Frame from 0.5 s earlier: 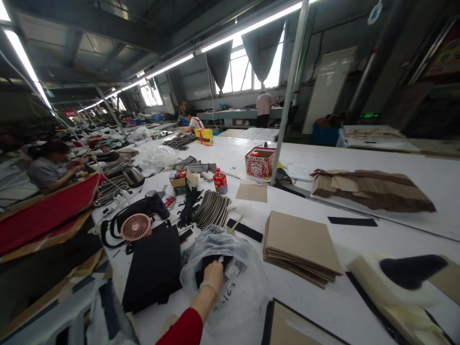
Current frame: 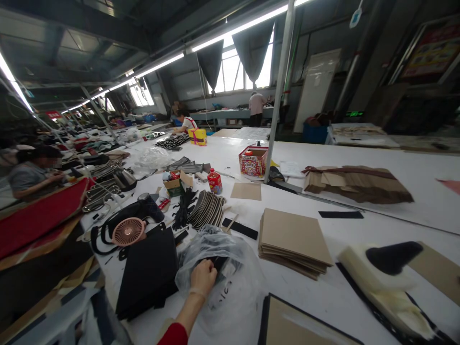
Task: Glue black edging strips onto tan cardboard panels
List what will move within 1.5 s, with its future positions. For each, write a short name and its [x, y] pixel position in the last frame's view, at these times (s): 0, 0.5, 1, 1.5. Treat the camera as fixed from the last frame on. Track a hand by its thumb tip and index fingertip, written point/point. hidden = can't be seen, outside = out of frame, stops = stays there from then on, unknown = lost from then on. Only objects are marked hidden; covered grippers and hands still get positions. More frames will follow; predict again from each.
black edging strip: [218, 265] [242, 302] outside outside
left hand: [211, 268]/[213, 271] [222, 320]/[230, 320] outside [294, 328]/[285, 326]

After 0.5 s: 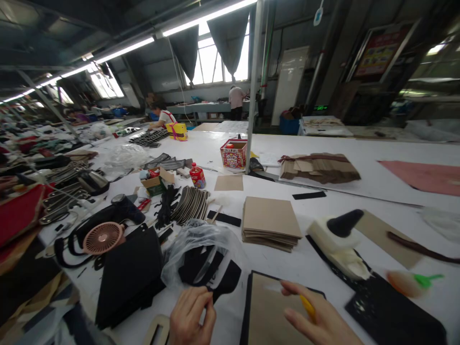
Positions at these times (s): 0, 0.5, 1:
yellow-handled glue brush: [308, 306] [321, 336] [351, 322]
black edging strip: [226, 282] outside [294, 309]
left hand: [208, 302]/[215, 300] outside/[283, 327] [272, 294]/[265, 295]
right hand: [290, 309]/[283, 286] outside [333, 319]/[343, 330]

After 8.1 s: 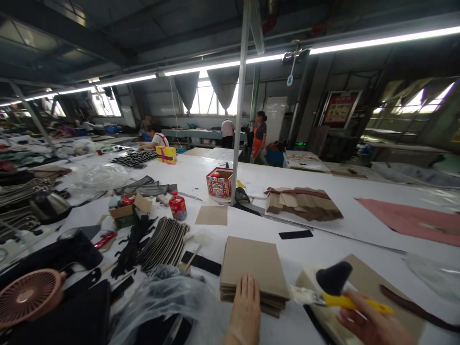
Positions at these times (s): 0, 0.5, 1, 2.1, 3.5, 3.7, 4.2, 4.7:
yellow-handled glue brush: hidden [246, 254] [259, 237] [243, 241] [274, 242] [291, 246] [363, 297] outside
tan cardboard panel: [253, 266] [253, 266] [253, 266] [253, 266] [253, 266] [254, 267] [255, 266] [249, 255]
left hand: [264, 309]/[256, 280] [263, 298]/[258, 281] [255, 289]/[257, 280] [255, 287]/[256, 278] [253, 292]/[256, 284] [255, 294]/[256, 289] [254, 286]/[258, 289] [238, 258]/[241, 253]

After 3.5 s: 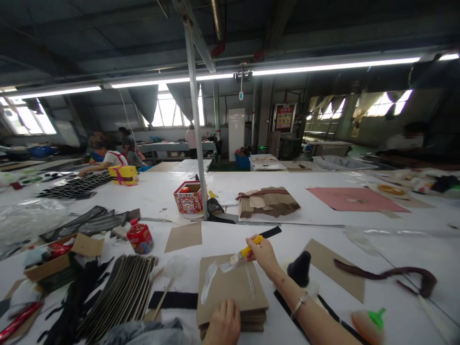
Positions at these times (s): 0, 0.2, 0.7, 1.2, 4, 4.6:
yellow-handled glue brush: [245, 252] [260, 252] [317, 287] outside outside outside
tan cardboard panel: [231, 286] [231, 285] [230, 284] [216, 278] outside outside
tan cardboard panel: hidden hidden hidden [240, 259] [236, 284] [236, 284]
left hand: [233, 316]/[235, 305] [235, 317]/[236, 310] [232, 310]/[236, 311] [204, 290]/[208, 281] outside outside
right hand: [249, 238]/[251, 244] [255, 246]/[258, 253] [321, 267]/[322, 282] [303, 343]/outside outside outside

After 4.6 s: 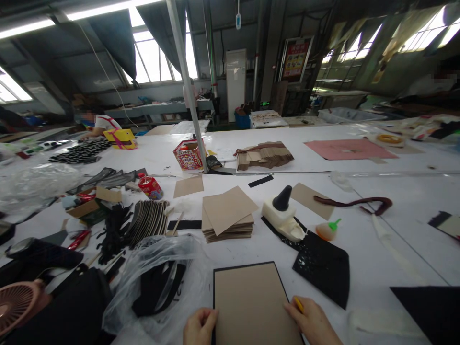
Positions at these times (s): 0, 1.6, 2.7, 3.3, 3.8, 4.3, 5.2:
yellow-handled glue brush: [299, 306] [304, 317] [301, 314] [303, 313] [299, 313] [310, 307] [309, 282]
tan cardboard panel: [253, 306] [256, 309] [254, 313] [253, 313] [256, 315] [247, 310] [247, 310]
black backing sheet: [252, 305] [252, 305] [254, 311] [254, 312] [255, 314] [247, 309] [247, 309]
right hand: [286, 304]/[297, 320] [294, 323]/[297, 328] [292, 323]/[297, 329] [289, 317]/[298, 330] [295, 322]/[298, 327] [299, 305]/[308, 322] [297, 280]/[307, 292]

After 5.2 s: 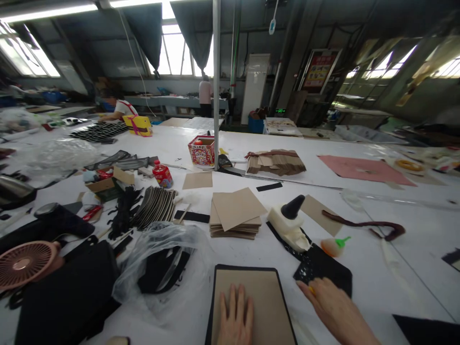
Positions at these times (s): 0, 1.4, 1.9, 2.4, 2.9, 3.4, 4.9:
yellow-handled glue brush: [313, 290] hidden [307, 293] [306, 297] [261, 268] [281, 271] [280, 273]
black edging strip: hidden [180, 261] [202, 278] [248, 331] [231, 330] [229, 332] [246, 278]
left hand: [246, 318]/[250, 298] [187, 278]/[186, 272] [192, 285]/[198, 288] [234, 332]/[240, 335] [247, 336]/[246, 330] [245, 332]/[243, 335] [222, 273]/[219, 287]

